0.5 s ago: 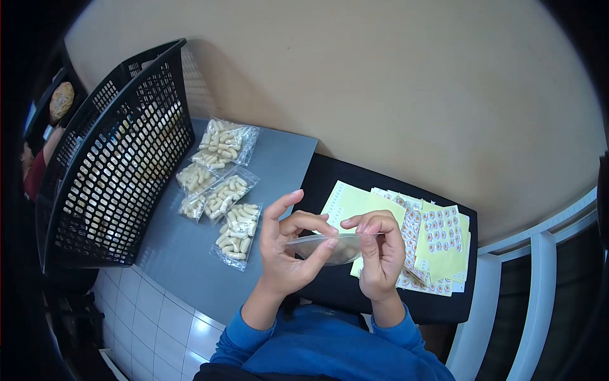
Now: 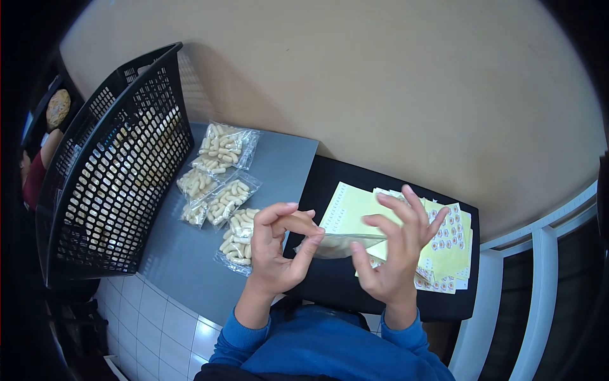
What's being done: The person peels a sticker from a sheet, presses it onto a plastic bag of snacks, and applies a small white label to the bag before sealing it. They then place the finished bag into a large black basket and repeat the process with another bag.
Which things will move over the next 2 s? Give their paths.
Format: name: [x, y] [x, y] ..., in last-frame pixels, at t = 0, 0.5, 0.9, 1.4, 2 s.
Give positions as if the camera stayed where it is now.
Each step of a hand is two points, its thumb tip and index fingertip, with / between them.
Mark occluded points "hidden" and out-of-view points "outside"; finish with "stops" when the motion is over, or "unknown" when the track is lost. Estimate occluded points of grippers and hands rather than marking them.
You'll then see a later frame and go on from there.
clear zip bag of pale snacks: [338, 245] [350, 252] [348, 251] [315, 240] [295, 246]
left hand: [317, 234]/[292, 201] [345, 243]/[316, 193] [347, 243]/[336, 202] [295, 215]/[302, 217] [276, 222]/[281, 223]
right hand: [362, 235]/[369, 227] [357, 240]/[360, 247] [360, 243]/[363, 248] [444, 322]/[458, 318] [406, 298]/[397, 284]

